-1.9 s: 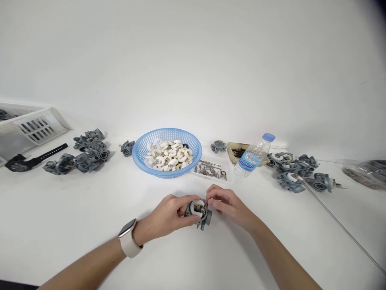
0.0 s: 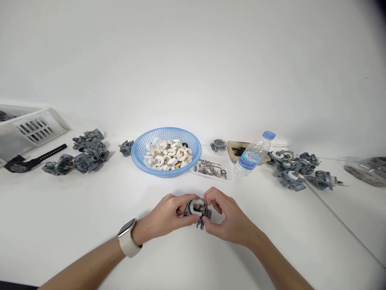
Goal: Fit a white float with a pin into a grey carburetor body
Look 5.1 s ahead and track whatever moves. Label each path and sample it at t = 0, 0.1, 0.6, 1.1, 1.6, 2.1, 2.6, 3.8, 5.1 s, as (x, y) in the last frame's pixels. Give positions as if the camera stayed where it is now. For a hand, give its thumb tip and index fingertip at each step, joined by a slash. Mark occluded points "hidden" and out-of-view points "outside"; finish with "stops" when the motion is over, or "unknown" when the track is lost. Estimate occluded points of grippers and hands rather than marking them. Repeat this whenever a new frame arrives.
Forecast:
grey carburetor body with white float: (197, 211) (197, 211) (198, 211) (198, 211) (198, 210) (198, 211) (213, 207) (328, 200) (321, 200)
left hand: (197, 217)/(202, 204) (197, 217)/(202, 202) (197, 216)/(201, 201) (197, 217)/(201, 201) (196, 214)/(198, 193) (190, 196)/(193, 199) (190, 197)/(192, 202) (192, 212)/(193, 215) (130, 143)/(125, 145)
right hand: (209, 218)/(210, 210) (209, 218)/(209, 210) (208, 216)/(209, 210) (208, 216)/(208, 210) (203, 222)/(206, 207) (200, 223)/(192, 199) (212, 217)/(207, 202) (316, 190)/(316, 190) (220, 197)/(219, 200)

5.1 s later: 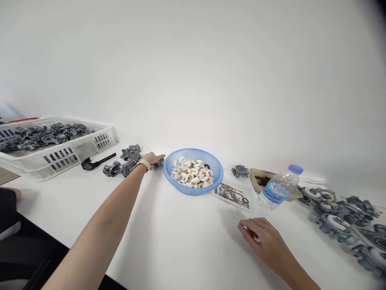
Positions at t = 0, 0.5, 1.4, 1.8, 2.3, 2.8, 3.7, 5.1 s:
grey carburetor body: (157, 164) (157, 163) (177, 208) (219, 250) (217, 248) (218, 246) (220, 246) (217, 237)
white plastic float: hidden hidden hidden hidden hidden hidden (215, 185) (213, 218)
left hand: (161, 159)/(156, 160) (160, 161)/(157, 162) (178, 217)/(173, 206) (220, 270)/(214, 242) (223, 275)/(222, 237) (218, 271)/(209, 239) (221, 269)/(212, 237) (213, 228)/(216, 210)
right hand: (241, 226)/(240, 230) (241, 229)/(238, 232) (238, 234)/(233, 235) (239, 231)/(236, 235) (241, 228)/(238, 230) (224, 199)/(224, 201) (217, 186)/(214, 186) (234, 219)/(221, 215)

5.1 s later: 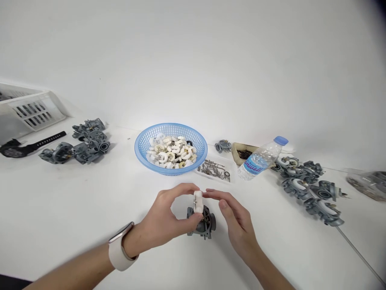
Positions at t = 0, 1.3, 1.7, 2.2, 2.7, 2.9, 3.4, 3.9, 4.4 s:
white plastic float: (198, 201) (201, 215) stops
left hand: (197, 212)/(201, 192) (206, 230)/(207, 209) (205, 231)/(207, 210) (207, 234)/(207, 209) (198, 227)/(206, 208) (198, 226)/(205, 209) (200, 227)/(204, 210) stops
right hand: (220, 200)/(206, 195) (203, 233)/(201, 212) (204, 235)/(201, 212) (204, 240)/(201, 211) (208, 236)/(203, 204) (207, 238)/(203, 205) (207, 237)/(202, 207) (222, 204)/(214, 195) (231, 207)/(228, 218)

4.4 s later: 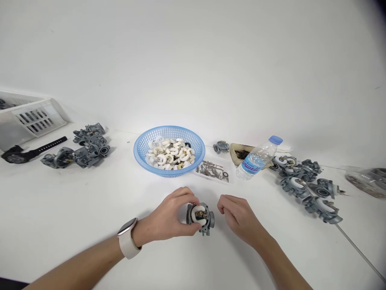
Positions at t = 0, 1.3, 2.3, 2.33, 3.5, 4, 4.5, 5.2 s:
thin metal pin: hidden hidden hidden hidden hidden hidden (213, 178) (207, 211)
left hand: (199, 225)/(202, 210) (199, 226)/(202, 210) (201, 228)/(202, 209) (202, 228)/(202, 209) (202, 229)/(201, 210) (201, 227)/(202, 210) (199, 228)/(201, 209) (199, 211)/(198, 209)
right hand: (228, 206)/(225, 217) (227, 206)/(226, 217) (217, 164)/(210, 164) (216, 164)/(210, 164) (213, 169)/(214, 166) (210, 168)/(213, 166) (217, 181)/(216, 183) (213, 211)/(212, 218)

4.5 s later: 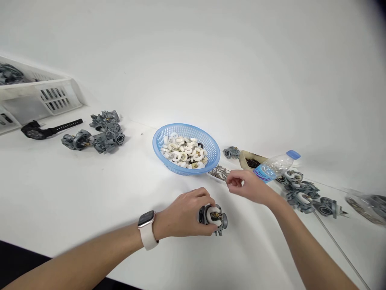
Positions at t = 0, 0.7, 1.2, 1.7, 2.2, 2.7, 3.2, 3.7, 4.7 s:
thin metal pin: (227, 182) (223, 214) (217, 219) (219, 221) (222, 221) (218, 221) (221, 222) (224, 220) (220, 218)
left hand: (214, 228)/(216, 210) (217, 213)/(217, 211) (218, 221)/(224, 223) (219, 222)/(226, 223) (214, 218)/(221, 223) (215, 220)/(216, 224) (214, 220)/(219, 221) (214, 221)/(217, 228) (213, 218)/(220, 224)
right hand: (231, 186)/(229, 188) (229, 214)/(228, 221) (222, 220)/(222, 230) (223, 223)/(223, 232) (226, 221)/(227, 224) (223, 221)/(224, 234) (227, 219)/(226, 233) (231, 219)/(227, 229) (225, 218)/(222, 225)

